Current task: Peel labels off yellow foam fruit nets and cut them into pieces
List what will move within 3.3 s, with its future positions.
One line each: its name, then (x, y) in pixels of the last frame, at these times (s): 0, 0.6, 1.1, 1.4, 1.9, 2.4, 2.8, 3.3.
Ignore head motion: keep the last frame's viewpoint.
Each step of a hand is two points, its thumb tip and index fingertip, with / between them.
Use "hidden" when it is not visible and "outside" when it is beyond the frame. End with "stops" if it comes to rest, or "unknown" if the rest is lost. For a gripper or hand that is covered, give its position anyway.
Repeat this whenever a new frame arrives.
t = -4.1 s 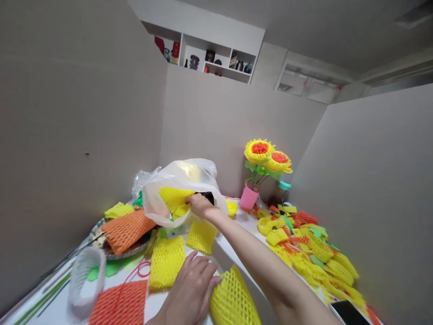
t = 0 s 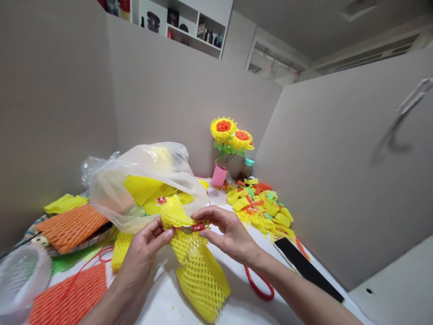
yellow foam net with red labels: (181, 227) (124, 198) (120, 195) (147, 213) (192, 235) (212, 248) (223, 256) (225, 281)
plain yellow foam net: (204, 283) (197, 288) (158, 253) (157, 247) (155, 237) stops
left hand: (175, 222)/(176, 216) (125, 199)/(124, 192) (121, 198)/(84, 180) (146, 211)/(113, 179) (193, 239)/(177, 203) (210, 244)/(197, 210) (206, 237)/(198, 219) (222, 260)/(221, 257)
right hand: (198, 230)/(194, 219) (200, 277)/(193, 246) (160, 235)/(162, 226) unknown

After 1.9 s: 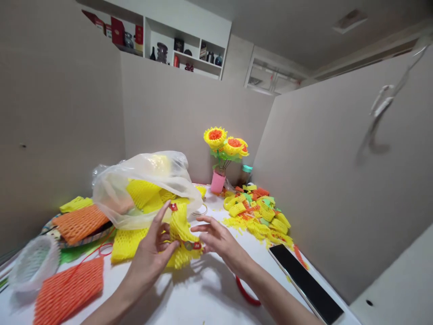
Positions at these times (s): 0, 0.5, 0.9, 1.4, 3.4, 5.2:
yellow foam net with red labels: (181, 233) (199, 246) (210, 254) (207, 276) hidden hidden
scissors with red and yellow handles: (246, 290) (246, 290) (246, 290) (246, 290) (239, 276) (240, 267)
left hand: (181, 236)/(170, 204) (197, 241)/(188, 210) (194, 235)/(190, 220) (206, 256)/(207, 255) unknown
right hand: (198, 235)/(194, 222) (206, 244)/(205, 238) (216, 245)/(213, 235) (211, 254)/(209, 233) (221, 252)/(221, 246) (238, 260)/(234, 255)

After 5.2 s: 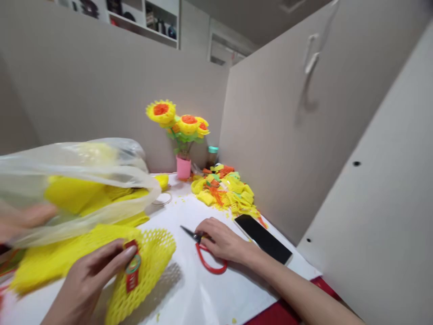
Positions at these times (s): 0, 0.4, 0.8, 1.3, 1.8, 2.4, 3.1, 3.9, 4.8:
yellow foam net with red labels: hidden (133, 277) (147, 284) (156, 278) (164, 271) (148, 261) (140, 268) (139, 268) (147, 283)
scissors with red and yellow handles: (204, 248) (210, 226) (213, 221) stops
right hand: (199, 242)/(196, 239) (190, 215)/(188, 212) (150, 256)/(153, 257) (165, 241)/(168, 243) (172, 230)/(174, 235) (131, 303)/(131, 276) (136, 299)/(133, 278) (159, 279)/(160, 275) (147, 283)/(152, 262)

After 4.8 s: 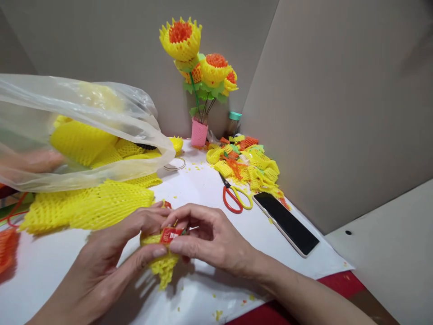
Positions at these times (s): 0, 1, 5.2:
yellow foam net with red labels: (161, 253) (149, 279) (154, 258)
left hand: (167, 239)/(172, 234) (170, 243)/(167, 260) unknown
right hand: (161, 257)/(166, 231) (176, 258)/(187, 253) (183, 239)/(182, 240)

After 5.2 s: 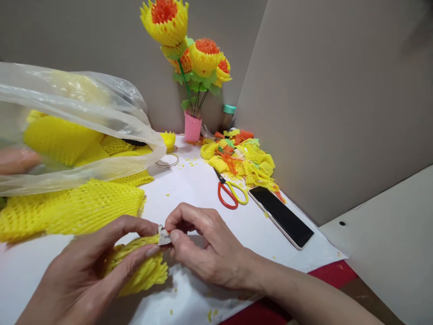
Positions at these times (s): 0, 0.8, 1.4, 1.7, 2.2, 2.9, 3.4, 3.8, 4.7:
yellow foam net with red labels: (137, 265) (128, 268) (125, 272) (123, 273) (131, 278) (113, 296) (116, 289) (117, 293) (119, 287)
right hand: (171, 241)/(170, 242) (174, 234)/(174, 237) (174, 237)/(173, 238) (163, 240)/(170, 236) (156, 251)/(165, 252) (160, 271)/(163, 266) (160, 259)/(164, 249) (162, 263)/(166, 245) (149, 271)/(162, 253)

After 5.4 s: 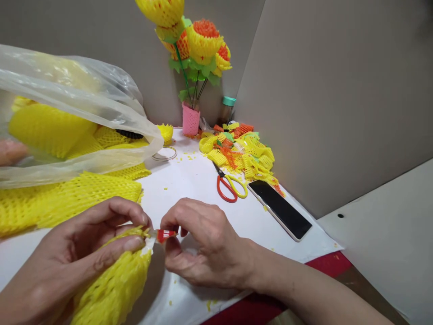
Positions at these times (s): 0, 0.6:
left hand: (143, 231)/(136, 224) (156, 225)/(157, 198)
right hand: (171, 240)/(170, 249) (152, 261)/(159, 244)

